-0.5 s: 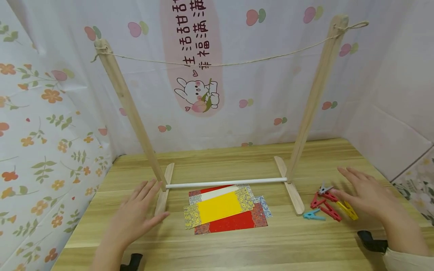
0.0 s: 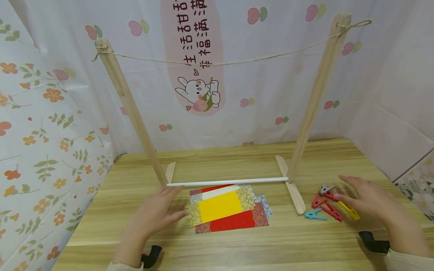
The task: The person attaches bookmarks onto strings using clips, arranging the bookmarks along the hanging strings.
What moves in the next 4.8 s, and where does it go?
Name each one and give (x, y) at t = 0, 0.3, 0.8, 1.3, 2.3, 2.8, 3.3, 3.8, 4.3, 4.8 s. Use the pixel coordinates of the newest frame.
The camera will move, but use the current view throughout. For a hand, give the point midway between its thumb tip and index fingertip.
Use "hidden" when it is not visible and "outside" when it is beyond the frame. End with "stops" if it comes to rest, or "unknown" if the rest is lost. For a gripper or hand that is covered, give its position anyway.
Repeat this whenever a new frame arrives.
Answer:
yellow bookmark with patterned ends: (220, 206) (220, 206) (220, 206) (220, 206) (218, 206) (217, 206) (216, 206) (216, 206) (215, 214) (220, 216)
yellow plastic clip: (350, 210) (350, 210) (350, 210) (350, 210) (354, 218) (352, 216) (345, 209) (346, 206) (347, 202) (341, 197)
left hand: (189, 200) (196, 203) (197, 209) (197, 214) (197, 213) (199, 213) (196, 216) (199, 213) (208, 211) (214, 223)
right hand: (341, 187) (342, 190) (340, 196) (342, 206) (345, 209) (344, 208) (345, 206) (344, 199) (344, 197) (340, 193)

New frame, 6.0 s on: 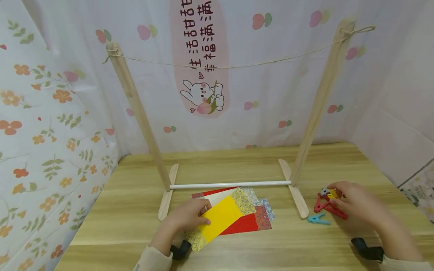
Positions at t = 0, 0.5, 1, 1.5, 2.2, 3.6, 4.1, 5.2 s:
yellow bookmark with patterned ends: (220, 218) (211, 215) (200, 202) (192, 185) (182, 163) (159, 131) (155, 120) (149, 112)
yellow plastic clip: (332, 196) (319, 192) (299, 186) (272, 179) (238, 150) (179, 98) (170, 83) (145, 55)
left hand: (212, 220) (203, 214) (191, 205) (182, 191) (172, 172) (153, 146) (151, 134) (146, 125)
right hand: (332, 196) (316, 191) (298, 186) (271, 177) (236, 148) (177, 93) (169, 77) (143, 48)

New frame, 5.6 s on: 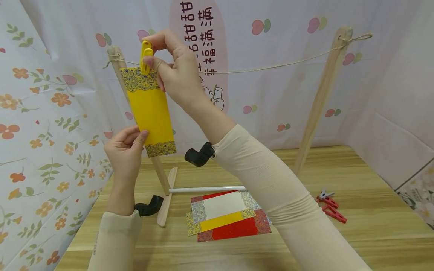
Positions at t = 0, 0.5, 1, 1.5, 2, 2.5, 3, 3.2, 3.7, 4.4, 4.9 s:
yellow plastic clip: (146, 57) (147, 50) (149, 50) (143, 57) (142, 55) (142, 63) (142, 65) (142, 66) (141, 69) stops
left hand: (147, 128) (144, 127) (145, 126) (146, 125) (146, 125) (146, 126) (147, 126) (148, 127) (148, 132) (149, 140) (149, 151)
right hand: (145, 48) (145, 42) (149, 39) (142, 46) (140, 44) (138, 53) (139, 56) (138, 57) (138, 60) (147, 65) (159, 72)

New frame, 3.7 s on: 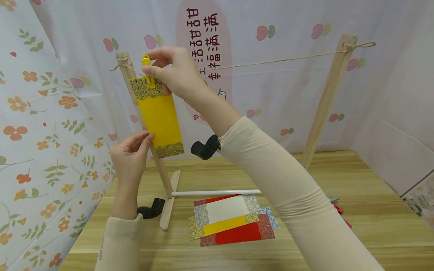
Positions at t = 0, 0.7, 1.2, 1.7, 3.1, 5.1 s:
left hand: (153, 134) (153, 142) (153, 154) (163, 163) (207, 192) (215, 213)
right hand: (145, 63) (154, 67) (165, 73) (190, 99) (283, 151) (343, 185)

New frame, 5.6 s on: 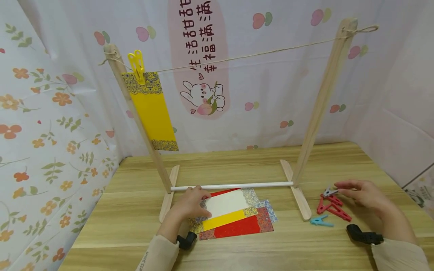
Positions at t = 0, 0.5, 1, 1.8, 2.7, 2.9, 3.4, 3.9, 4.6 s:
white bookmark with patterned ends: (226, 203) (225, 203) (224, 205) (221, 210) (216, 214) (214, 215) (206, 212) (206, 196) (202, 173)
gray plastic clip: (330, 193) (330, 193) (327, 192) (329, 186) (329, 184) (329, 184) (324, 184) (312, 184) (283, 186)
left hand: (213, 209) (213, 211) (212, 213) (208, 216) (197, 217) (194, 219) (190, 217) (191, 206) (189, 188)
right hand: (341, 189) (340, 194) (340, 195) (339, 188) (336, 178) (336, 179) (330, 179) (319, 180) (287, 180)

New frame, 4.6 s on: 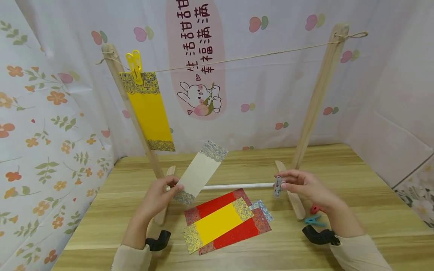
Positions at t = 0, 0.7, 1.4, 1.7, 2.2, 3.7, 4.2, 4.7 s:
white bookmark with patterned ends: (199, 173) (193, 157) (185, 143) (183, 139) (183, 129) (176, 115) (180, 115) (180, 115)
gray plastic clip: (278, 186) (250, 168) (229, 139) (221, 129) (211, 121) (179, 70) (173, 65) (171, 64)
left hand: (185, 188) (183, 176) (181, 165) (181, 161) (181, 154) (178, 142) (182, 140) (182, 139)
right hand: (282, 180) (252, 164) (233, 133) (224, 123) (210, 113) (180, 66) (173, 59) (171, 55)

